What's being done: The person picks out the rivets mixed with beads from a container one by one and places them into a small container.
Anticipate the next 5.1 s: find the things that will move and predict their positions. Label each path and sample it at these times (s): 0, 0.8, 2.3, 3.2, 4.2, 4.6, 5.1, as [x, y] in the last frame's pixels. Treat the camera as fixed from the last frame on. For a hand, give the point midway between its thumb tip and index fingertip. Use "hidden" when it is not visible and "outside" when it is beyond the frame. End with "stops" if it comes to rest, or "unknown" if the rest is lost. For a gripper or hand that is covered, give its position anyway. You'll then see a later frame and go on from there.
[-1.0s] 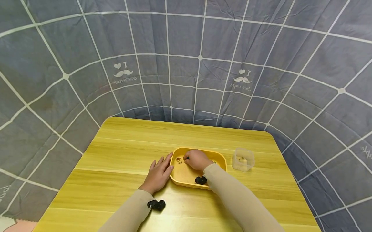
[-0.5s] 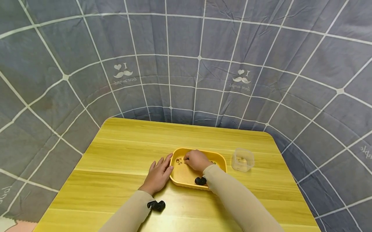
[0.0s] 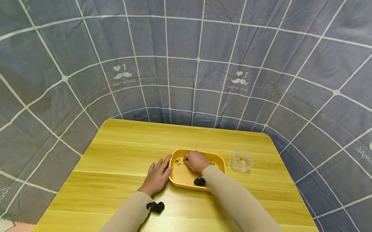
small brass rivet: [184, 161] [189, 156] [246, 155] hidden hidden hidden hidden
right hand: [181, 164] [188, 157] [244, 156] [217, 148] [180, 162] [178, 166] [177, 167]

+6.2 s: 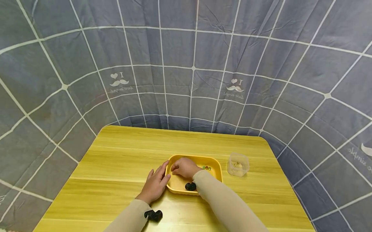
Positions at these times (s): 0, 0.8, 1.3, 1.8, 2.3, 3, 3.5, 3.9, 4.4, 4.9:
small brass rivet: hidden hidden hidden hidden hidden [175, 168] [177, 163] [186, 155] [211, 148] [235, 151]
right hand: [169, 173] [167, 176] [169, 174] [171, 169] [173, 168] [173, 170] [175, 164] [184, 155] [209, 149] [233, 151]

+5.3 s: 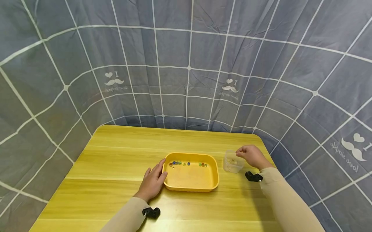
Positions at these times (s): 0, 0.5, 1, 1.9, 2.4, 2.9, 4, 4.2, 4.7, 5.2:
right hand: [235, 155] [238, 159] [237, 160] [231, 157] [210, 155] [182, 161] [169, 165] stops

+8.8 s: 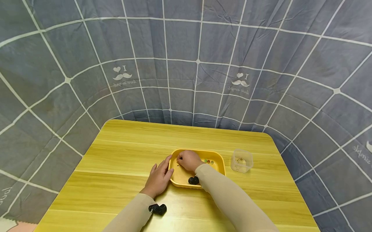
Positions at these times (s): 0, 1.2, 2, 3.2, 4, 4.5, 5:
small brass rivet: [178, 160] [178, 160] [183, 158] [243, 151] stops
right hand: [175, 163] [175, 163] [180, 158] [241, 151] [243, 154] stops

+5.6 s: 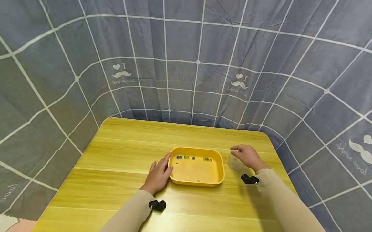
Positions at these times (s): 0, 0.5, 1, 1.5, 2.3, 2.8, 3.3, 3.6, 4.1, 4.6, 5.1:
right hand: [229, 151] [207, 151] [184, 157] [176, 161] [173, 166] [174, 164] [172, 160] stops

